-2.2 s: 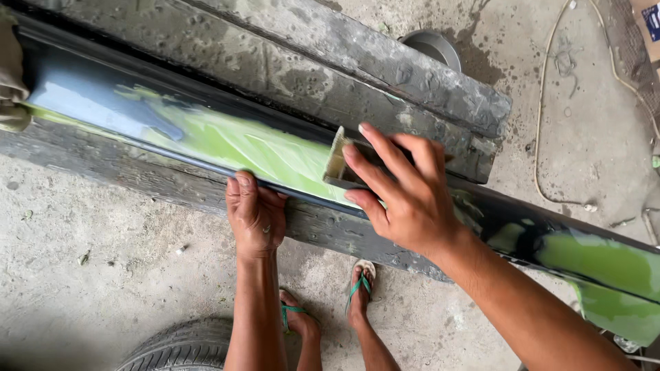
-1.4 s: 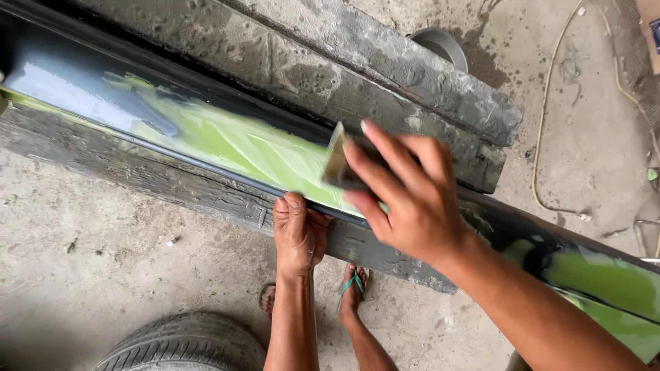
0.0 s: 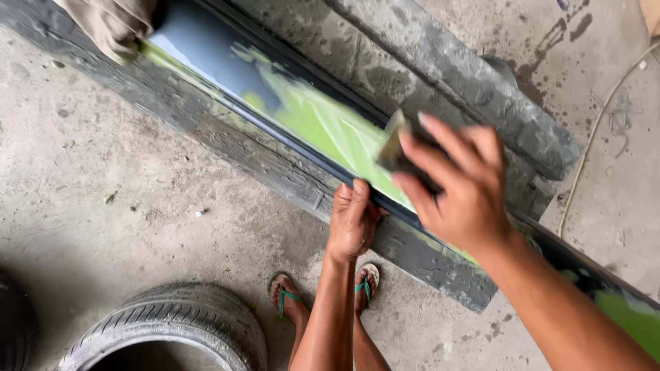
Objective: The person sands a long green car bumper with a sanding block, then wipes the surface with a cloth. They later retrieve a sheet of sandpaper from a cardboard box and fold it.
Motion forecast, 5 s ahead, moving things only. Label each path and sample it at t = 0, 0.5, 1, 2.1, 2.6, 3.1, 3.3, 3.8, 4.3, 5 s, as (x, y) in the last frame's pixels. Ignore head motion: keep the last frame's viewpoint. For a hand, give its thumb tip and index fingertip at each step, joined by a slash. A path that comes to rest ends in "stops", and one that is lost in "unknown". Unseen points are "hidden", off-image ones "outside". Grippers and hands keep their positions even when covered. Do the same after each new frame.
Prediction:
sanding block wrapped in sandpaper: (421, 160) (384, 156) (371, 165) (295, 115) (275, 101) (301, 142) (278, 79) (320, 139) (316, 64) (333, 64)
left hand: (358, 184)/(377, 198) (344, 174)/(379, 191) (353, 175)/(376, 183) (366, 176)/(381, 167) (367, 174)/(374, 172) (355, 170)/(380, 157) (361, 172)/(387, 174) (357, 172)/(380, 189) (354, 171)/(387, 175) (353, 169)/(386, 174)
right hand: (396, 186)/(407, 148) (360, 189)/(369, 149) (341, 188)/(350, 149) (273, 148)/(281, 111) (254, 138)/(263, 98) (270, 155)/(280, 117) (258, 110)/(271, 64) (295, 155)/(305, 116) (296, 99)/(308, 58) (312, 93)/(325, 56)

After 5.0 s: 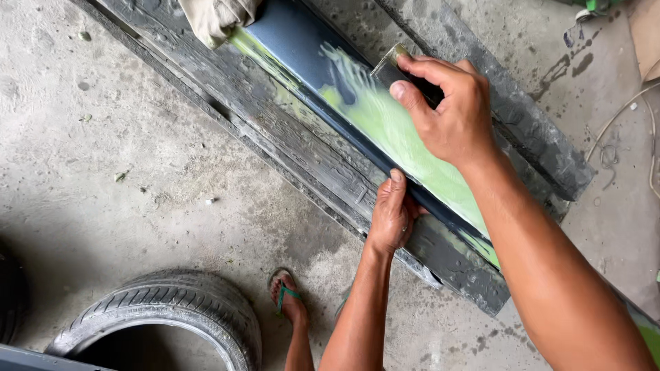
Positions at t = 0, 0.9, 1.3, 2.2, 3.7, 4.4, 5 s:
sanding block wrapped in sandpaper: (415, 88) (455, 177) (459, 180) (406, 119) (392, 82) (432, 116) (479, 220)
left hand: (399, 181)/(427, 188) (398, 174)/(429, 186) (397, 178)/(427, 187) (394, 182)/(422, 187) (399, 179)/(427, 187) (390, 180)/(418, 195) (379, 181)/(405, 196)
right hand: (397, 110)/(403, 79) (427, 190)/(437, 157) (430, 188)/(440, 159) (378, 142)/(394, 97) (370, 120)/(386, 79) (408, 147)/(426, 108) (449, 230)/(464, 201)

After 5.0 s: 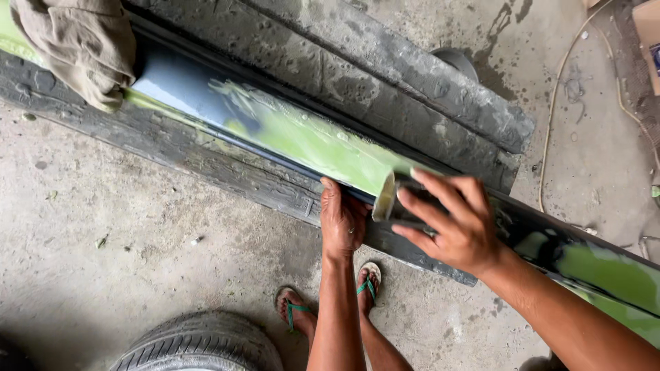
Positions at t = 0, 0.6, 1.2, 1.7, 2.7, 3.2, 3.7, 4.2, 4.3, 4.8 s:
sanding block wrapped in sandpaper: (418, 204) (422, 185) (469, 226) (447, 165) (441, 203) (377, 127) (382, 156) (425, 111) (511, 140) (598, 196)
beige cloth: (77, 46) (77, 46) (77, 46) (77, 46) (77, 46) (77, 46) (77, 46) (77, 46) (77, 46) (297, 97)
left hand: (327, 185)/(357, 193) (314, 194)/(337, 173) (315, 194)/(328, 170) (315, 184)/(353, 182) (319, 182)/(358, 196) (326, 176)/(359, 191) (328, 178)/(360, 185) (292, 181)/(291, 182) (199, 129)/(161, 131) (332, 92)/(315, 99)
right hand: (394, 220)/(398, 190) (398, 214)/(407, 180) (440, 244)/(446, 215) (435, 203)/(436, 169) (422, 226)/(420, 192) (373, 167)/(370, 133) (367, 183)/(364, 149) (419, 134)/(420, 100) (524, 140)/(504, 106) (653, 211)/(611, 162)

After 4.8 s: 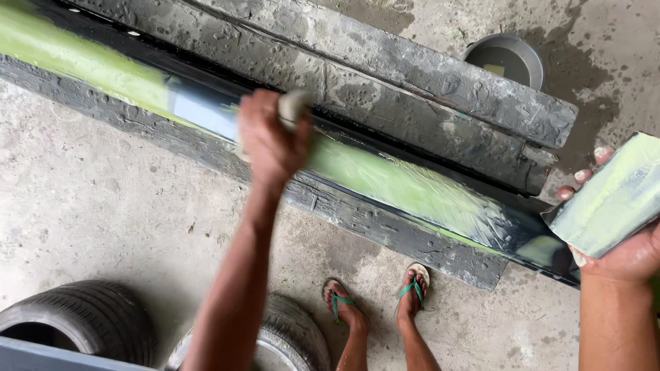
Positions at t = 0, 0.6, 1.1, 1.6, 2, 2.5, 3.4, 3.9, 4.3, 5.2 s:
sanding block wrapped in sandpaper: (610, 198) (648, 199) (654, 199) (639, 196) (521, 167) (371, 166) (374, 150) (403, 161) (422, 179) (457, 190)
beige cloth: (284, 115) (439, 102) (302, 72) stops
left hand: (300, 110)/(287, 117) (467, 102)/(457, 117) (407, 137)/(346, 113) (498, 235)/(476, 185) (343, 182)/(345, 183) (352, 188)/(367, 176) (350, 188)/(366, 185) (347, 184)/(359, 184) (359, 189)/(370, 184) (432, 222)/(443, 223)
right hand: outside/(636, 158) outside/(653, 158) outside/(639, 150) outside/(639, 152) (524, 186)/(527, 133) (364, 188)/(357, 158) (372, 170)/(368, 145) (397, 177)/(394, 153) (420, 205)/(411, 177) (449, 207)/(441, 181)

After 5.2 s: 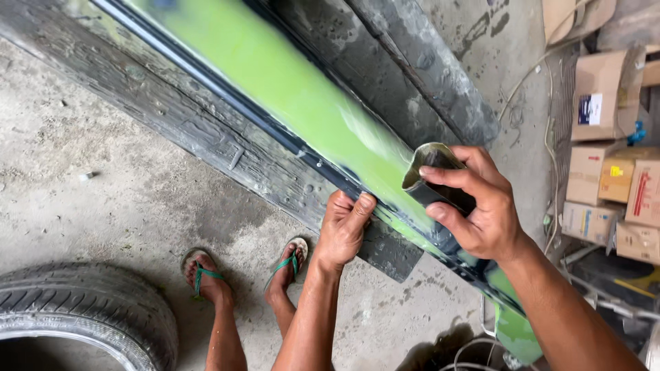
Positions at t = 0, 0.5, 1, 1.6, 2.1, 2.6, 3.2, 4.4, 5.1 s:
sanding block wrapped in sandpaper: (443, 182) (425, 124) (422, 156) (399, 106) (429, 155) (433, 145) (416, 145) (338, 100) (277, 84)
left hand: (373, 206)/(381, 210) (376, 198)/(386, 207) (367, 205)/(377, 211) (362, 203)/(371, 206) (368, 199)/(349, 225) (371, 200)/(351, 226) (371, 203)/(385, 196) (377, 204)/(382, 214) (372, 203)/(379, 203)
right hand: (430, 201)/(425, 168) (419, 153)/(416, 127) (403, 178)/(401, 144) (390, 137)/(388, 106) (417, 180)/(410, 144) (415, 178)/(412, 145) (396, 160)/(393, 127) (313, 130)/(313, 88) (255, 103)/(252, 55)

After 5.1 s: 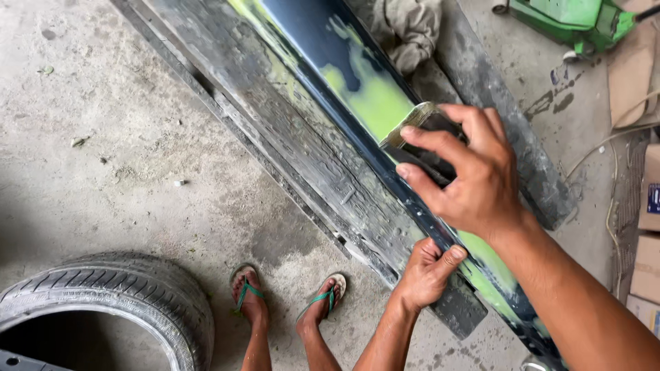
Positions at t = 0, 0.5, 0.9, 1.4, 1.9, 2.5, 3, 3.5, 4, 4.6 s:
sanding block wrapped in sandpaper: (428, 146) (422, 59) (415, 50) (442, 103) (464, 135) (446, 79) (583, 319) (615, 330) (636, 339) outside
beige cloth: (407, 29) (407, 29) (407, 29) (407, 29) (407, 29) (407, 29) (407, 29) (425, 42) (496, 181) (626, 138)
left hand: (467, 253)/(469, 254) (469, 251)/(448, 265) (470, 252)/(468, 256) (467, 252)/(448, 264) (470, 252)/(448, 268) (462, 248)/(432, 268) (491, 64)/outside (462, 27)/outside (520, 188)/(511, 192) outside/(617, 159)
right hand: (405, 157)/(414, 123) (396, 90)/(403, 59) (400, 84)/(409, 51) (419, 124)/(427, 91) (438, 152)/(443, 119) (430, 81)/(431, 57) (610, 283)/(584, 264) outside/(649, 294) outside/(634, 299) outside/(658, 298)

